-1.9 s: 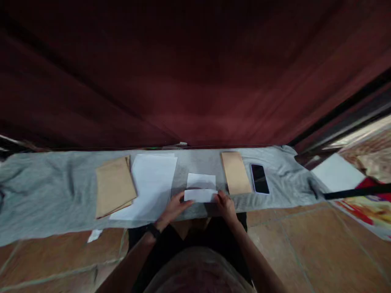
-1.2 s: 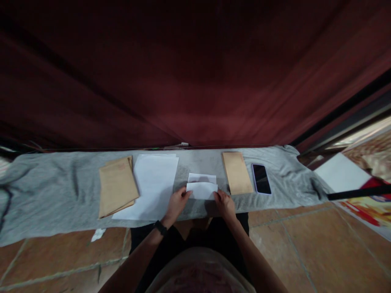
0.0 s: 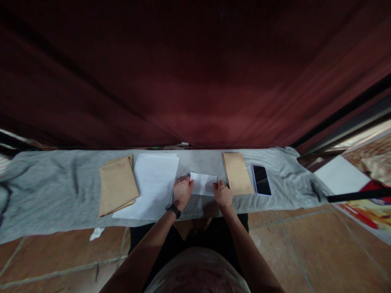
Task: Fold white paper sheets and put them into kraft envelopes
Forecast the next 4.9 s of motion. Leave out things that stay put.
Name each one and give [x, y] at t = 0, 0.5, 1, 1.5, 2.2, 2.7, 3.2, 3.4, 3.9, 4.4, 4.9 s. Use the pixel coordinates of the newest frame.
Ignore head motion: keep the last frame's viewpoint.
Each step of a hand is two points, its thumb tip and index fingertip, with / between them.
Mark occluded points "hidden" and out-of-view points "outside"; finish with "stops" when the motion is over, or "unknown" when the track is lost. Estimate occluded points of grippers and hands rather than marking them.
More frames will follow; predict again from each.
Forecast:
left hand: [192, 181]/[190, 183] [192, 181]/[190, 181] [197, 182]/[196, 177] [204, 189]/[203, 177] [198, 191]/[198, 178] [198, 190]/[199, 177] [198, 188]/[195, 177] [196, 186]/[192, 176] [209, 190]/[206, 178] [200, 189]/[195, 178] [199, 190]/[197, 178]
right hand: [216, 185]/[219, 185] [206, 188]/[206, 181] [203, 191]/[205, 180] [207, 191]/[208, 179] [199, 193]/[202, 179] [201, 187]/[202, 177] [209, 188]/[212, 177] [209, 188]/[213, 177] [211, 189]/[212, 178] [212, 188]/[215, 178] [204, 193]/[208, 181]

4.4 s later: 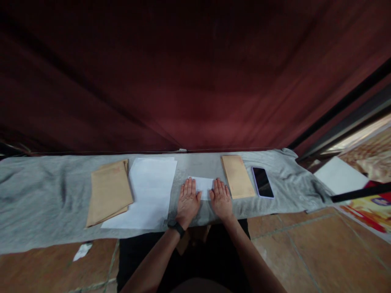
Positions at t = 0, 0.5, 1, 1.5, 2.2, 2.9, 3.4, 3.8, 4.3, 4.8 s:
left hand: [199, 193]/[194, 181] [198, 194]/[196, 181] [200, 194]/[196, 182] [199, 202]/[195, 188] [189, 200]/[189, 189] [193, 189]/[190, 184] [191, 188]/[192, 188] [192, 192]/[188, 195] [193, 196]/[191, 197] [191, 197]/[193, 193]
right hand: [212, 192]/[215, 181] [204, 197]/[207, 184] [211, 198]/[215, 185] [211, 197]/[215, 185] [202, 203]/[203, 190] [205, 200]/[202, 190] [211, 189]/[208, 190] [210, 182]/[206, 179] [198, 200]/[200, 187] [207, 198]/[211, 185]

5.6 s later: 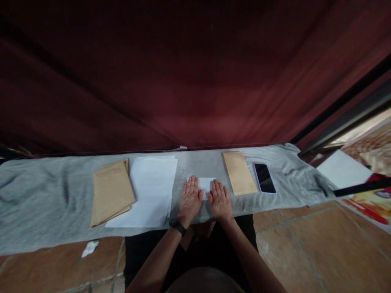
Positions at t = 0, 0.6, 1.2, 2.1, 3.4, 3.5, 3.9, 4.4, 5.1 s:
left hand: [201, 192]/[197, 180] [192, 195]/[192, 181] [196, 193]/[192, 180] [193, 193]/[188, 181] [200, 197]/[202, 187] [210, 199]/[211, 189] [213, 195]/[213, 184] [212, 196]/[212, 183] [201, 194]/[197, 181]
right hand: [210, 194]/[212, 182] [197, 193]/[197, 182] [205, 193]/[209, 180] [214, 190]/[215, 179] [220, 201]/[213, 200] [221, 201]/[213, 200] [221, 193]/[215, 187] [211, 195]/[213, 184] [212, 195]/[217, 183]

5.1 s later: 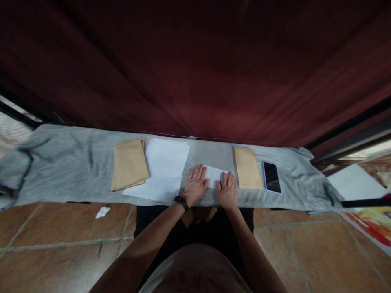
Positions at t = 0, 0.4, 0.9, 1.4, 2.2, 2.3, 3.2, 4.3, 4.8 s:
left hand: [208, 181]/[206, 169] [207, 180]/[206, 168] [207, 181]/[205, 168] [218, 187]/[217, 176] [216, 189]/[216, 176] [215, 189]/[216, 176] [209, 185]/[210, 174] [209, 181]/[207, 182] [207, 184]/[206, 180]
right hand: [218, 183]/[224, 174] [213, 180]/[216, 171] [218, 183]/[225, 173] [218, 184]/[225, 174] [221, 193]/[229, 182] [222, 194]/[230, 183] [223, 173]/[220, 169] [223, 179]/[222, 179] [222, 179]/[221, 180]

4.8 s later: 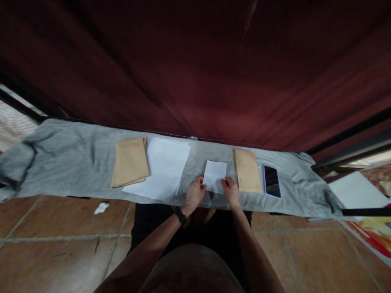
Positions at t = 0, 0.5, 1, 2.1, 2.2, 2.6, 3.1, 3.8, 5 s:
folded white paper sheet: [214, 177] [214, 177] [214, 178] [216, 176] [216, 176] [215, 175] [200, 168] [209, 186] [225, 185]
kraft envelope: [130, 162] [130, 162] [130, 162] [130, 162] [130, 162] [130, 162] [130, 162] [128, 160] [179, 173]
left hand: [206, 185]/[206, 181] [213, 185]/[214, 175] [217, 187]/[217, 174] [215, 205]/[219, 192] [214, 206]/[217, 193] [204, 183]/[203, 175] [194, 181]/[202, 173] [133, 167]/[113, 161] [179, 181]/[175, 179]
right hand: [222, 180]/[221, 181] [221, 181]/[220, 181] [222, 181]/[220, 180] [223, 180]/[221, 181] [223, 180]/[222, 181] [221, 180]/[220, 183] [217, 179]/[217, 172] [221, 186]/[221, 185] [197, 188]/[195, 184]

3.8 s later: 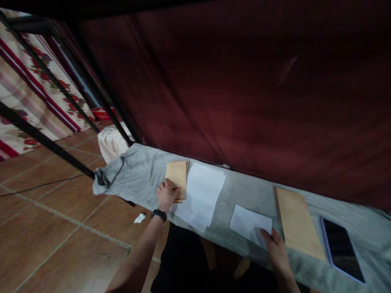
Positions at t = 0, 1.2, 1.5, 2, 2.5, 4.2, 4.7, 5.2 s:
folded white paper sheet: [251, 225] [286, 231] stops
kraft envelope: [175, 179] [217, 202] [222, 204] [229, 222] [233, 227] [238, 247] [252, 259] [238, 236]
left hand: [178, 186]/[165, 178] [216, 210]/[212, 207] [222, 214]/[217, 215] [229, 243]/[236, 208] [224, 239]/[238, 213] [232, 261]/[251, 239] [231, 262]/[257, 249] [226, 241]/[248, 231]
right hand: [262, 229]/[261, 228] [237, 224]/[233, 217] [240, 220]/[237, 219] [253, 235]/[250, 231] [256, 233]/[252, 231] unknown

